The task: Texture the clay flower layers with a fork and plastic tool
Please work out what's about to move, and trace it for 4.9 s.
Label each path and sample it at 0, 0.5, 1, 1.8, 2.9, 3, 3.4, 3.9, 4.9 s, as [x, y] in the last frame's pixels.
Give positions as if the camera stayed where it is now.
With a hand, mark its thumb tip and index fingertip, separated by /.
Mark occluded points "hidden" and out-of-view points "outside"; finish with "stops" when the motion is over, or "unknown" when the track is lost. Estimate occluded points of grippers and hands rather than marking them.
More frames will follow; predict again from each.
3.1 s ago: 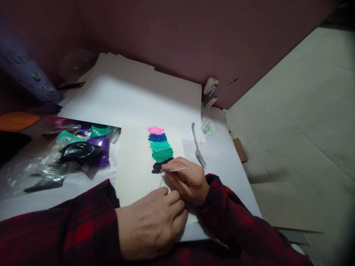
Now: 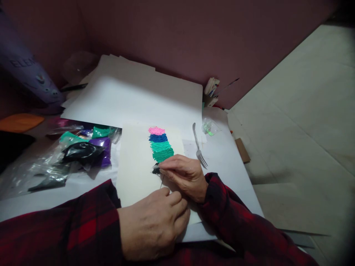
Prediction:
clear plastic fork: [168, 168] [170, 167] [174, 165] [173, 166] [169, 168] [181, 165] [181, 158] stops
right hand: [165, 172]/[160, 168] [168, 170]/[160, 168] [169, 168]/[165, 165] [168, 168]/[164, 167] [167, 172]/[161, 169] [172, 167]/[168, 163] [173, 160]/[170, 159] [172, 162]/[168, 160] [172, 162]/[168, 160]

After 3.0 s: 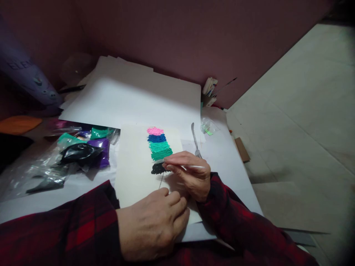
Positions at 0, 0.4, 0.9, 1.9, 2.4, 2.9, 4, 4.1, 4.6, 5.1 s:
clear plastic fork: [179, 165] [179, 158] [177, 160] [178, 160] [175, 161] [187, 158] stops
right hand: [170, 167]/[166, 163] [172, 160]/[168, 159] [170, 162]/[166, 160] [170, 162]/[166, 161] [168, 164]/[164, 161] [177, 159]/[174, 156] [183, 157]/[180, 160] [183, 157]/[179, 159] [180, 159]/[177, 161] [183, 161]/[180, 163]

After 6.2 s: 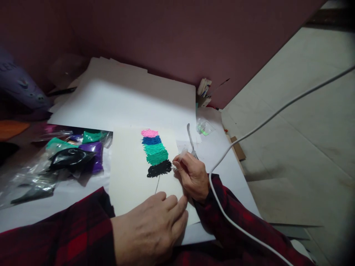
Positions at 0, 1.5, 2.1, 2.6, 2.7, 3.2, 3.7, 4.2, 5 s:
clear plastic fork: [180, 158] [182, 157] [180, 158] [188, 154] [184, 155] [182, 156] [183, 155] [180, 157] [186, 153]
right hand: [176, 163]/[174, 166] [177, 161]/[174, 166] [177, 162]/[174, 167] [183, 158]/[182, 164] [180, 160]/[179, 167] [177, 162]/[175, 167] [178, 162]/[177, 167] [176, 164]/[174, 168] [181, 156]/[179, 160]

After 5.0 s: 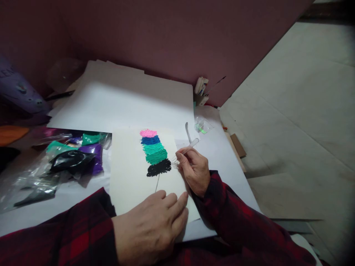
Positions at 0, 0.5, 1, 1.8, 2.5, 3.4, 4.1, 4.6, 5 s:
clear plastic fork: [185, 151] [183, 150] [184, 149] [189, 148] [184, 157] [210, 154] [201, 148] [200, 151] [193, 149]
left hand: [179, 234]/[189, 211] [179, 233]/[190, 211] [178, 234]/[190, 211] [178, 235]/[189, 212] [182, 233]/[185, 220] [178, 228]/[176, 229] [179, 227]/[178, 227] stops
right hand: [180, 154]/[177, 158] [177, 154]/[175, 158] [178, 153]/[177, 157] [181, 153]/[179, 155] [177, 160]/[174, 158] [197, 152]/[190, 148] [192, 149]/[182, 148] [190, 154]/[182, 152] [185, 152]/[178, 151]

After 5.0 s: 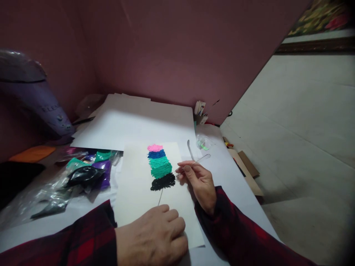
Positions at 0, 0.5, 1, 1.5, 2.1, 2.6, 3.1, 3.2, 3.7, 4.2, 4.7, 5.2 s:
clear plastic fork: [193, 163] [199, 167] [200, 162] [201, 163] [204, 164] [197, 162] [195, 161] [193, 161] [179, 164] [182, 162] [183, 162] [179, 168]
left hand: [181, 249]/[179, 250] [183, 255]/[177, 253] [181, 256]/[175, 252] [180, 254]/[174, 252] [180, 255]/[175, 252] [178, 255]/[173, 252] [179, 254]/[174, 252] [179, 254]/[174, 252] [180, 249]/[178, 247] stops
right hand: [186, 166]/[180, 166] [189, 170]/[181, 169] [191, 165]/[183, 164] [195, 166]/[187, 164] [196, 166]/[188, 165] [189, 164]/[183, 164] [187, 163]/[181, 164] [184, 165]/[179, 165] [169, 167]/[169, 168] [173, 166]/[172, 167] [175, 167]/[172, 165] [171, 170]/[169, 170]

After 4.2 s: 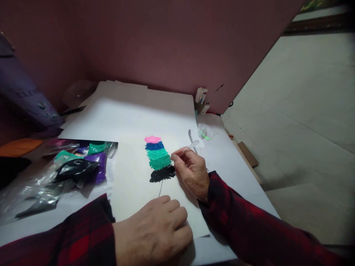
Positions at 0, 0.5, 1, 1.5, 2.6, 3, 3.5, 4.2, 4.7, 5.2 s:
clear plastic fork: [184, 151] [186, 152] [181, 158] [181, 160] [180, 161] [180, 161] [180, 160] [178, 161] stops
right hand: [175, 157]/[173, 158] [177, 157]/[173, 155] [173, 160]/[170, 161] [173, 162]/[173, 163] [171, 163]/[171, 165] [172, 163]/[171, 165] [173, 162]/[172, 164] [171, 166]/[171, 166] [170, 167]/[170, 167] [168, 168]/[168, 168]

